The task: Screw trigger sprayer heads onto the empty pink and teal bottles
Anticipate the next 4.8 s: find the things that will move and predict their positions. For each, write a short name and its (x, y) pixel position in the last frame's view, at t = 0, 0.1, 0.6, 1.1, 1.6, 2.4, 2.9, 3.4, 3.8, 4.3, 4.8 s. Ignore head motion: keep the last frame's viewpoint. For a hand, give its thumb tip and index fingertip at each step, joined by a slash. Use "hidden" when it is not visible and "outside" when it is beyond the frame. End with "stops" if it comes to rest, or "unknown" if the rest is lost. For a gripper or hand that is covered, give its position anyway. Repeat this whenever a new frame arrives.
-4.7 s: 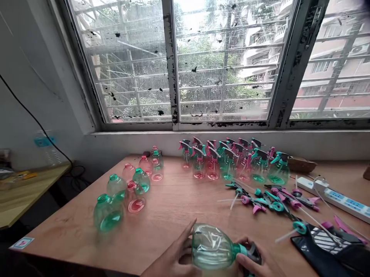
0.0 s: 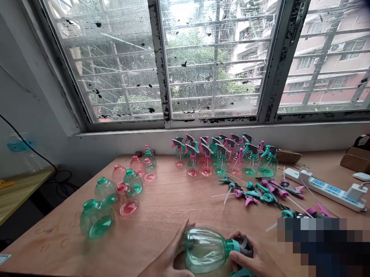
left hand: outside/(190, 222) outside/(191, 224) outside/(190, 222) (193, 274)/(190, 221) (194, 273)/(189, 220) (194, 275)/(189, 221) (193, 276)/(190, 222) outside/(190, 222) (194, 275)/(189, 220) (192, 271)/(191, 220) (192, 271)/(190, 220)

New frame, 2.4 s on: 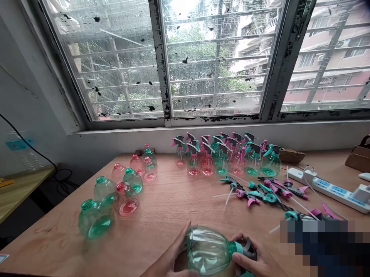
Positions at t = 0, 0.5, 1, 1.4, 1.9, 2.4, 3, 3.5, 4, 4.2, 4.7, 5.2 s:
left hand: outside/(190, 222) outside/(191, 222) outside/(191, 222) outside/(190, 221) (193, 275)/(192, 221) (194, 274)/(191, 220) (194, 273)/(188, 217) outside/(189, 218) (190, 275)/(188, 219) (192, 275)/(189, 220) (195, 274)/(192, 221) (194, 269)/(192, 220)

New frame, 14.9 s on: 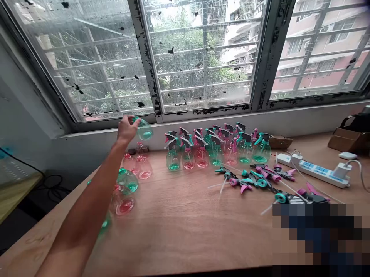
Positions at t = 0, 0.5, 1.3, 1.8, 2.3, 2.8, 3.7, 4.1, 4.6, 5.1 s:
translucent teal bottle: (143, 129) (177, 207) (194, 221) (196, 219) (197, 219) (198, 224) (201, 224) stops
teal and grey trigger sprayer head: (225, 172) (225, 172) (225, 173) (221, 142) (229, 203) (242, 225) (243, 223) stops
left hand: (140, 120)/(137, 117) (170, 198)/(172, 185) (203, 235)/(188, 199) (207, 238)/(193, 207) (206, 234)/(194, 202) (192, 225)/(182, 201) (201, 240)/(185, 203) (203, 248)/(186, 205) (201, 243)/(185, 205) (201, 243)/(187, 205)

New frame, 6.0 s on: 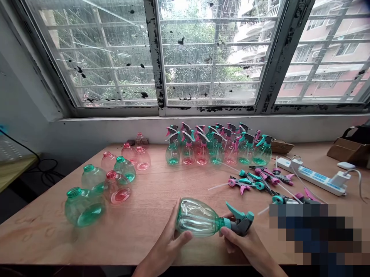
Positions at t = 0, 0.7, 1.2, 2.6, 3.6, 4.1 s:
left hand: (192, 231)/(181, 198) (191, 226)/(186, 200) (191, 231)/(180, 198) (195, 236)/(181, 198) (191, 238)/(182, 199) (189, 238)/(185, 204)

